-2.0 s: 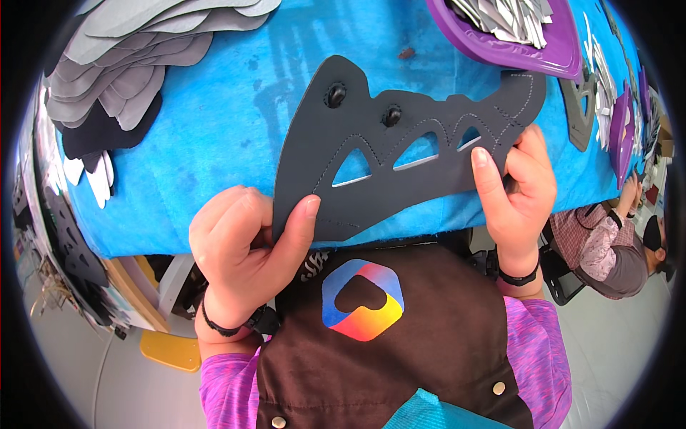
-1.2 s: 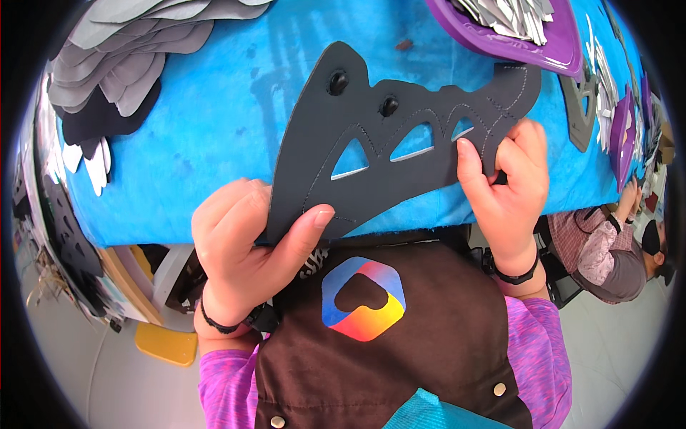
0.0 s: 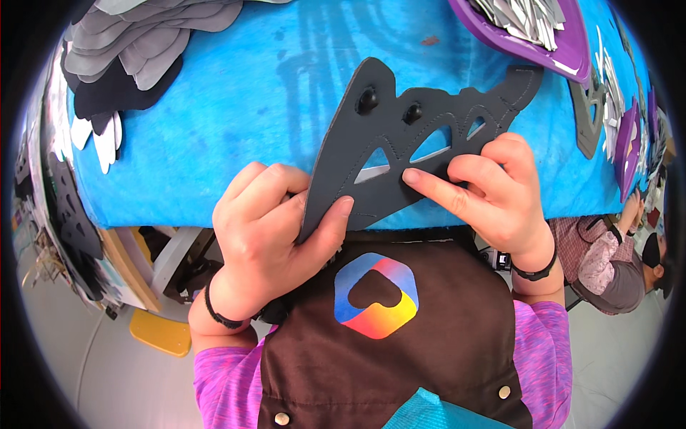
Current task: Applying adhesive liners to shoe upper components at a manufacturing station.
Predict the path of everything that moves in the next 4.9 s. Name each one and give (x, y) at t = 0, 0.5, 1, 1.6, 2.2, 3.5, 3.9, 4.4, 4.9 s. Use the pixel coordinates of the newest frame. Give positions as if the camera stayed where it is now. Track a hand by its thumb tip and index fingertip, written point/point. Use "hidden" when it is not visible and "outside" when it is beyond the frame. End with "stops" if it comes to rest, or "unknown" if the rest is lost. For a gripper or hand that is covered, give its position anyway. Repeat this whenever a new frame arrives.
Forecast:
dark gray shoe upper with triangular cutouts: (409, 145) (406, 145) (403, 145) (402, 142) (400, 143) (374, 125) (285, 91) (290, 4) (293, 74)
left hand: (333, 203)/(307, 213) (324, 206)/(309, 210) (312, 201)/(305, 204) (310, 190)/(299, 202) (320, 178)/(293, 186) (286, 187)/(264, 190) (177, 279)/(147, 262) (313, 303)/(256, 238) (262, 108)/(256, 95)
right hand: (454, 197)/(416, 175) (450, 199)/(404, 178) (447, 199)/(394, 176) (447, 201)/(397, 171) (443, 204)/(396, 170) (497, 181)/(458, 155) (437, 238)/(423, 152) (557, 150)/(462, 30) (451, 137)/(423, 51)

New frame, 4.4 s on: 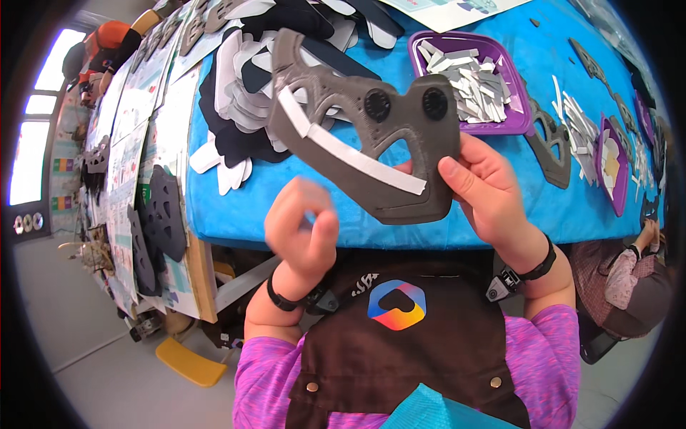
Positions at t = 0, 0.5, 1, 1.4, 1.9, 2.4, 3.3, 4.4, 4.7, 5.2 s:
dark gray shoe upper with triangular cutouts: (364, 134) (360, 161) (410, 190) (410, 175) stops
oblong liner, white on one side and dark on the other: hidden hidden (226, 66) (170, 79) (408, 177) (430, 193) (411, 173) (413, 174) (423, 174) (425, 174)
left hand: (367, 227)/(347, 209) (351, 170)/(346, 166) (267, 94)/(239, 86) (165, 94)/(166, 114) (327, 207)/(330, 203) (388, 238)/(384, 235) (371, 205)/(356, 219) (369, 192)/(356, 197) (395, 243)/(405, 191) (445, 244)/(457, 176)
right hand: (441, 163)/(408, 139) (429, 183)/(415, 148) (469, 181)/(475, 154) (477, 175)/(481, 147) (427, 199)/(416, 182) (477, 201)/(473, 197) (455, 180)/(469, 189) (455, 181)/(479, 190) (452, 180)/(473, 188) (464, 175)/(471, 184)

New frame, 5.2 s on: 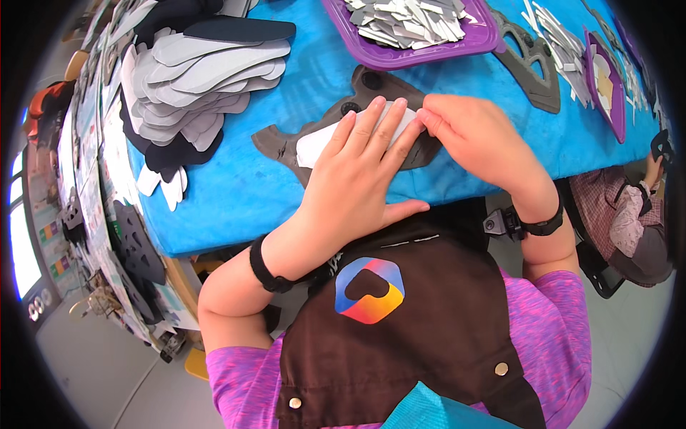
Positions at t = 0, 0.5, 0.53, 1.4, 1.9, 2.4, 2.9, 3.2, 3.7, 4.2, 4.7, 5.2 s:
dark gray shoe upper with triangular cutouts: (356, 116) (356, 116) (356, 116) (356, 116) (356, 116) (356, 116) (356, 116) (356, 116) (356, 116) (358, 166) stops
oblong liner, white on one side and dark on the other: (356, 133) (359, 133) (354, 135) (323, 143) (323, 143) (323, 143) (323, 143) (323, 143) (323, 143) (353, 187) (348, 179) (356, 175)
left hand: (418, 202)/(414, 118) (356, 219)/(328, 151) (353, 219)/(324, 153) (349, 217)/(289, 144) (326, 213)/(296, 139) (321, 205)/(271, 130) (308, 194)/(239, 133) (310, 196)/(239, 131) (311, 195)/(252, 127) (334, 216)/(309, 167) (334, 213)/(287, 163) (336, 214)/(292, 165)
right hand: (422, 115)/(436, 123) (431, 129)/(423, 122) (432, 131)/(418, 120) (390, 155)/(348, 149) (433, 153)/(402, 120) (359, 182)/(327, 138) (351, 207)/(319, 150) (323, 215)/(279, 159) (409, 177)/(368, 116) (411, 222)/(404, 165) (369, 226)/(345, 182) (404, 217)/(385, 158)

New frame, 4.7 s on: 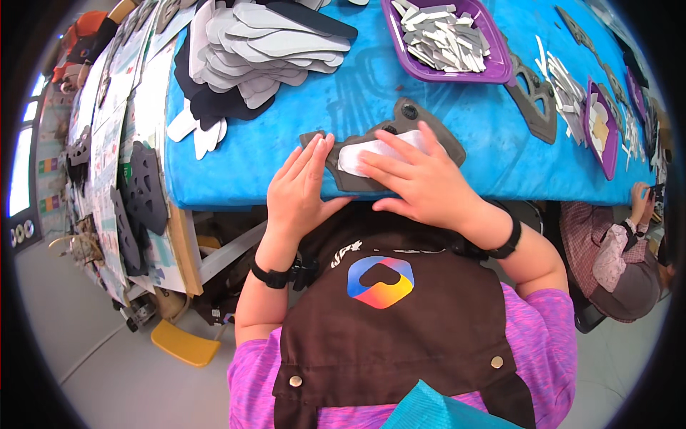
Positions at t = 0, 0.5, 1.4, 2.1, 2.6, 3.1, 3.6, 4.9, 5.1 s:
dark gray shoe upper with triangular cutouts: (386, 148) (386, 149) (382, 149) (382, 149) (382, 149) (382, 149) (382, 149) (181, 142) (169, 155)
left hand: (350, 195)/(327, 136) (353, 195)/(329, 140) (354, 196)/(327, 141) (355, 195)/(324, 140) (354, 194)/(327, 140) (354, 194)/(321, 137) (354, 192)/(328, 140) (249, 227)/(212, 103) (207, 188)/(166, 118)
right hand: (381, 209)/(369, 166) (413, 207)/(406, 153) (430, 192)/(422, 144) (414, 206)/(407, 157) (397, 213)/(389, 160) (426, 212)/(415, 166) (402, 208)/(394, 152) (460, 147)/(458, 127) (460, 143)/(458, 124)

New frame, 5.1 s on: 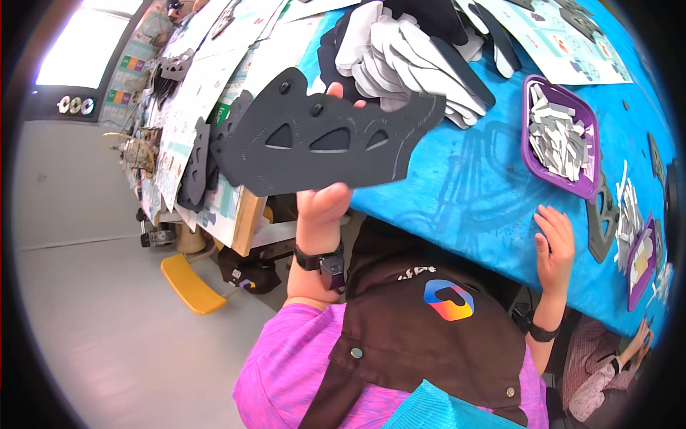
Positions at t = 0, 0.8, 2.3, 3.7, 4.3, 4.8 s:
dark gray shoe upper with triangular cutouts: (322, 137) (355, 121) (233, 136) stops
dark gray shoe upper with triangular cutouts: hidden outside outside (550, 11) (494, 276) (397, 174)
left hand: (341, 184)/(313, 95) (361, 134)/(356, 117) (329, 132)/(336, 117) (401, 175)/(384, 104) (443, 339)/(487, 214) (345, 185)/(395, 131)
right hand: (534, 234)/(538, 217) (542, 229)/(541, 216) (531, 241)/(533, 227) (620, 75)/(596, 42) (558, 300)/(562, 280) (600, 213)/(602, 209)

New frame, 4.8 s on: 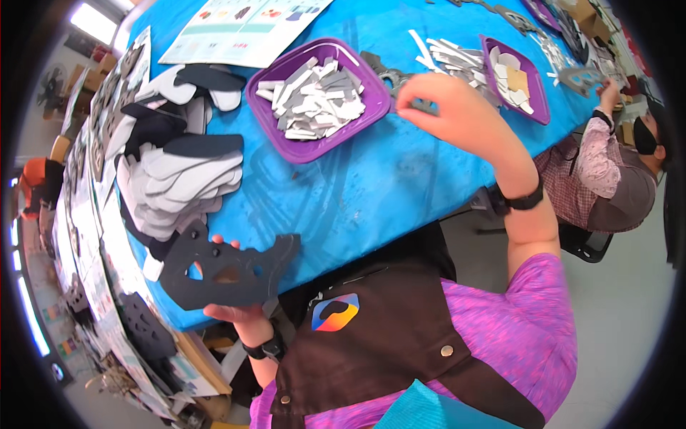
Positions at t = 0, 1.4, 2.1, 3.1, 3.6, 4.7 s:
dark gray shoe upper with triangular cutouts: (225, 273) (217, 273) (259, 243) (278, 224) stops
left hand: (203, 316)/(201, 244) (197, 320)/(190, 249) (293, 257)/(259, 204) (301, 236)/(293, 242) stops
right hand: (409, 111)/(410, 103) (353, 232)/(324, 228) (338, 218)/(339, 184) (346, 202)/(342, 195) unknown

